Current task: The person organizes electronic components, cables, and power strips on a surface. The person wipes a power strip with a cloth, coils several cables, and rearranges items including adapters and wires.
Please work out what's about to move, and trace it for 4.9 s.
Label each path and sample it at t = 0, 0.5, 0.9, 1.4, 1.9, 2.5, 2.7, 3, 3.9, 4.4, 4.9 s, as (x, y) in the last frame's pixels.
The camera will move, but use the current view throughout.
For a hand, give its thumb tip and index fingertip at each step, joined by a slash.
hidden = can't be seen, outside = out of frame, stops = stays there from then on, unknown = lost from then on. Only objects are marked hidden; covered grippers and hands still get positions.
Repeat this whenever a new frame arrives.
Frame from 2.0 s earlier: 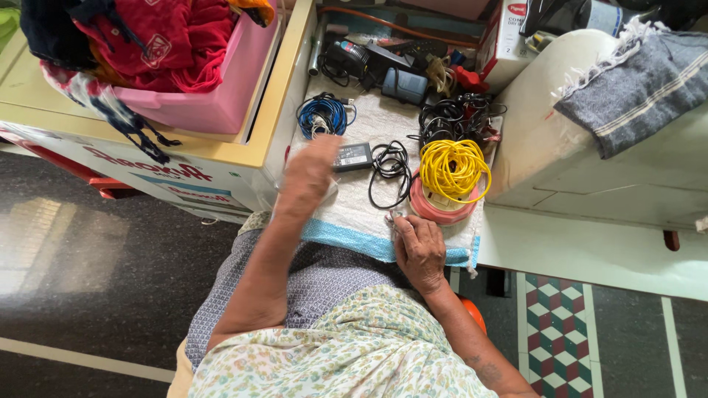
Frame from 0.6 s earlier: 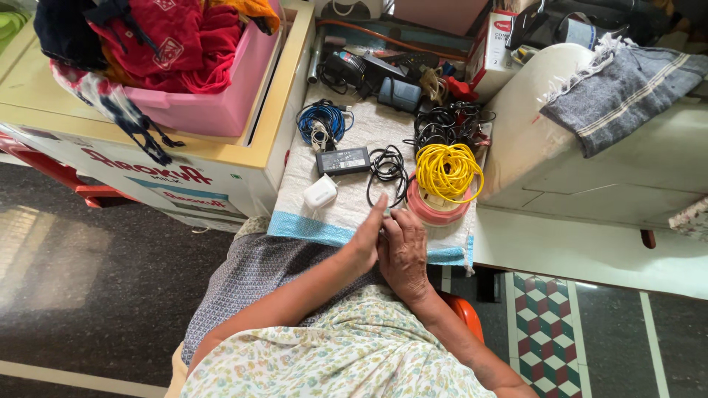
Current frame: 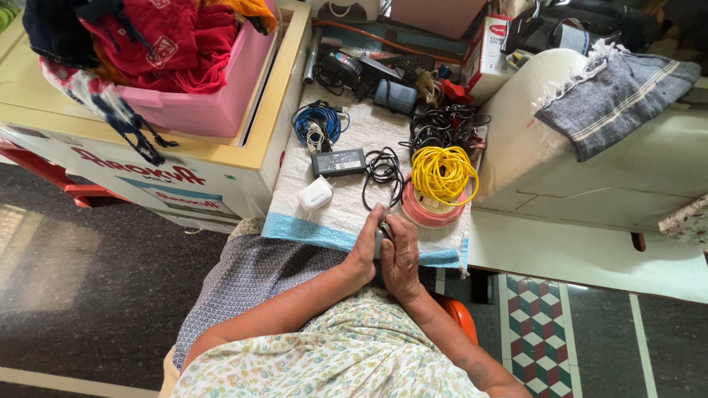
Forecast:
small gray patterned cloth: (386, 230) (388, 223) (385, 220) (385, 223) (380, 220) (374, 189) (374, 176) hidden hidden (388, 183) (369, 200)
small gray charger: (378, 243) (381, 205) (387, 116) (406, 123) stops
black power adapter with cord: (338, 163) (338, 163) (338, 163) (338, 163) (344, 157) (357, 139) (362, 139) (365, 134) (378, 125) (353, 166) (359, 175)
left hand: (376, 207)/(394, 214) (390, 199)/(386, 196) (393, 126)/(387, 100) (388, 131)/(388, 118) (342, 179)/(349, 152) (355, 163)/(358, 132) (350, 155)/(361, 125) (351, 143)/(362, 119) (346, 129)/(372, 120) (333, 139)/(364, 148) (333, 151)/(358, 157)
right hand: (388, 238)/(389, 219) (393, 228)/(394, 217) (390, 231)/(392, 217) (390, 233)/(392, 218) (387, 230)/(390, 216) (375, 192)/(389, 161) (370, 182)/(387, 153) (365, 179)/(378, 156) (358, 176)/(354, 153) (394, 191)/(402, 172) (379, 223)/(371, 205)

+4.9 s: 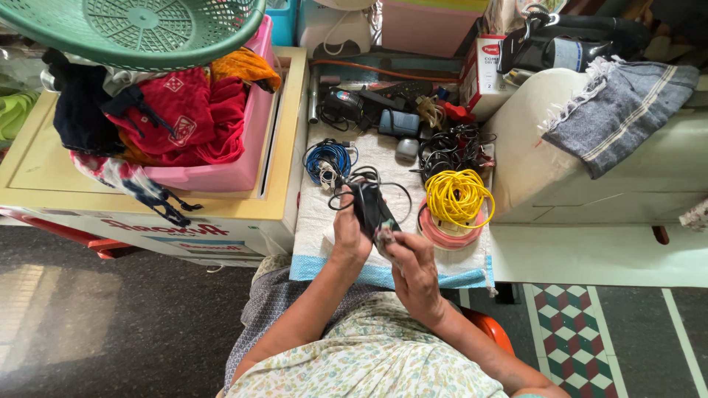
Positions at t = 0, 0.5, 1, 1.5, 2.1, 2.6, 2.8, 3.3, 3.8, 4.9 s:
small gray patterned cloth: (386, 238) (384, 210) (414, 247) (406, 237) (398, 226) (396, 228) (387, 221) (393, 227) (391, 223) (391, 184)
small gray charger: (407, 149) (407, 149) (407, 149) (407, 149) (407, 149) (407, 149) (407, 149) (395, 142) (381, 135) (385, 233)
black power adapter with cord: (373, 212) (383, 224) (393, 228) (405, 216) (408, 182) (423, 175) (418, 160) stops
left hand: (344, 188)/(369, 191) (362, 196)/(375, 196) (361, 200)/(382, 200) (379, 204)/(382, 193) (389, 169)/(383, 163) (400, 185)/(393, 178) (390, 178)/(385, 181) (418, 146)/(402, 140) (385, 144)/(375, 128) (364, 217)/(388, 216)
right hand: (397, 258)/(389, 243) (393, 233)/(385, 221) (413, 245)/(416, 220) (404, 219)/(400, 219) (393, 229)/(396, 222) (390, 230)/(393, 220) (390, 230)/(393, 220) (390, 230)/(394, 220) (391, 229)/(395, 220) (398, 197)/(394, 176)

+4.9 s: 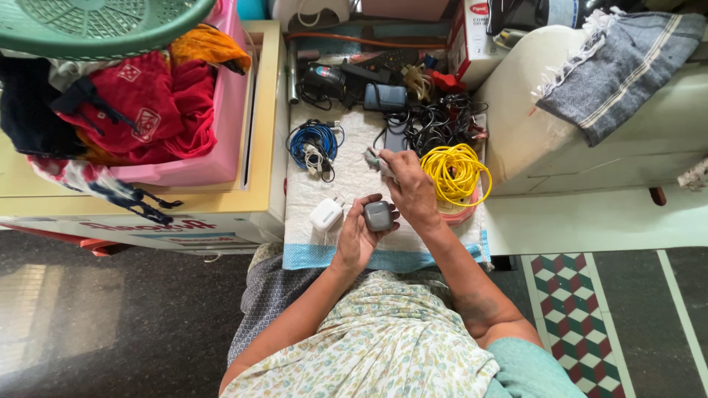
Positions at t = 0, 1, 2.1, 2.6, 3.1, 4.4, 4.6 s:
small gray patterned cloth: (379, 164) (372, 178) (365, 184) (350, 181) (356, 181) hidden hidden
small gray charger: (377, 216) (374, 223) (370, 227) (379, 180) (407, 171) (399, 128) (395, 132)
left hand: (354, 200)/(379, 197) (366, 205)/(375, 203) (385, 224)/(370, 203) (384, 179)/(379, 169) (410, 176)/(402, 160) (401, 142)/(394, 113) (387, 148)/(375, 122)
right hand: (388, 176)/(383, 155) (377, 186)/(377, 177) (366, 208)/(367, 178) (356, 204)/(360, 190) (359, 200)/(356, 186) (361, 205)/(362, 191) (363, 206)/(360, 188)

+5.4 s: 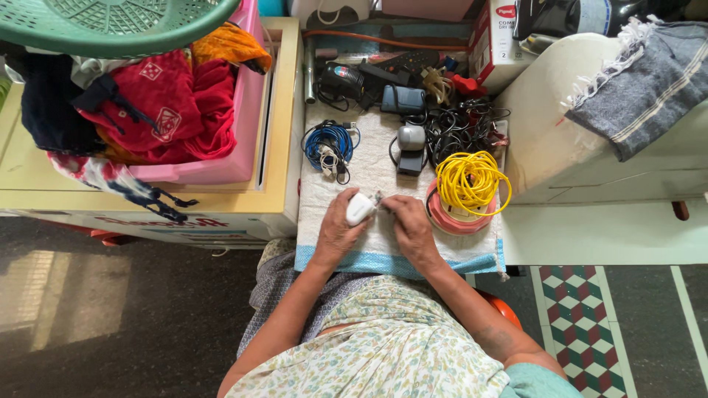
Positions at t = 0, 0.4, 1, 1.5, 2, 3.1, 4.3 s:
small gray patterned cloth: (381, 201) (352, 206) (378, 192) (376, 190) (391, 182) hidden (393, 210)
rounded white charger: (360, 208) (361, 208) (364, 209) (377, 208) (368, 189) (427, 149) (420, 158)
left hand: (370, 220)/(356, 187) (365, 214)/(348, 182) (381, 236)/(361, 191) (374, 220)/(367, 195) (365, 200)/(357, 187) (411, 161)/(414, 146) (367, 223)/(356, 191)
right hand: (390, 219)/(383, 199) (359, 215)/(351, 198) (368, 193)/(374, 190) (378, 186)/(374, 190) (390, 183)/(388, 185) (373, 200)/(378, 194) (396, 234)/(394, 209)

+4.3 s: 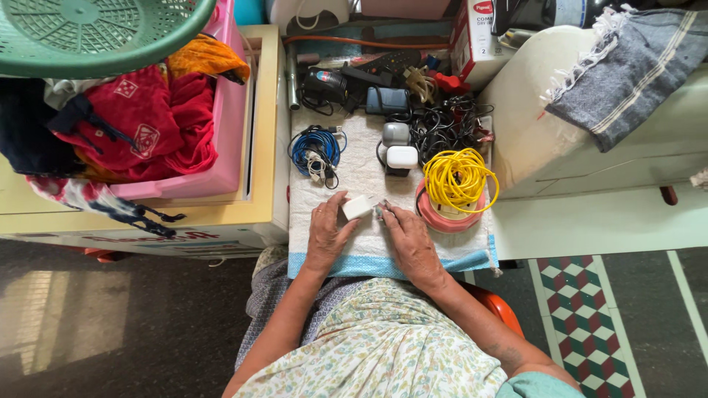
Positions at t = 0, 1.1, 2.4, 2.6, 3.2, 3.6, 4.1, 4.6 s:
small gray patterned cloth: (383, 208) (381, 200) (343, 211) (355, 220) (360, 209) (365, 211) (372, 190) (374, 189)
boxy white charger: (357, 207) (357, 206) (338, 193) (337, 200) (341, 201) (347, 198) (358, 156) (379, 118)
left hand: (358, 222)/(345, 190) (353, 219)/(350, 197) (333, 200)/(341, 187) (337, 205)/(334, 191) (342, 212)/(335, 187) (347, 214)/(343, 189) (365, 161)/(346, 147) (369, 137)/(361, 118)
right hand: (388, 231)/(383, 207) (394, 208)/(385, 190) (358, 224)/(343, 206) (364, 233)/(352, 222) (364, 212)/(354, 187) (357, 225)/(356, 198) (374, 210)/(373, 182) (380, 207)/(375, 182)

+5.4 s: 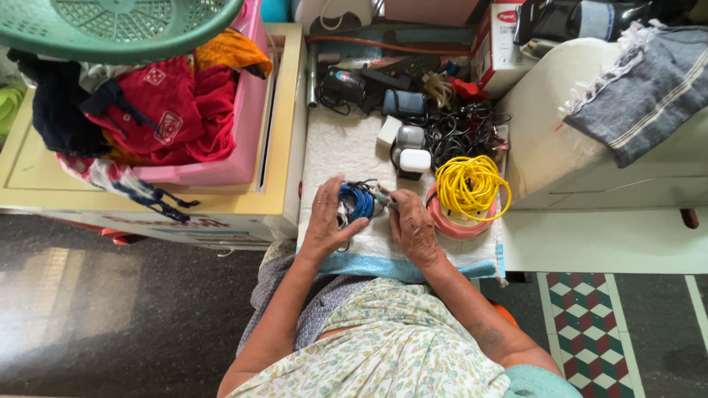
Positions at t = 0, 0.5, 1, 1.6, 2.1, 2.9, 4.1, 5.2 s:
small gray patterned cloth: (385, 199) (370, 211) (376, 214) (388, 213) (387, 211) (378, 226) (414, 228) (418, 261)
short white cable: (342, 214) (336, 218) (327, 207) (329, 228) (334, 218) (365, 233) (359, 252) (400, 255)
short black cable: (343, 238) (339, 230) (325, 221) hidden hidden (368, 258) (388, 232) (388, 232)
left hand: (365, 224)/(339, 177) (356, 236)/(326, 185) (347, 224)/(316, 193) (331, 226)/(322, 229) (344, 232)/(334, 230) (368, 234)/(360, 229) (353, 231)/(352, 222) (384, 245)/(382, 235)
right hand: (393, 210)/(394, 191) (391, 227)/(378, 212) (380, 234)/(374, 221) (395, 232)/(387, 214) (395, 231)/(385, 215) (393, 239)/(376, 228) (414, 235)/(415, 219) (415, 250)/(411, 243)

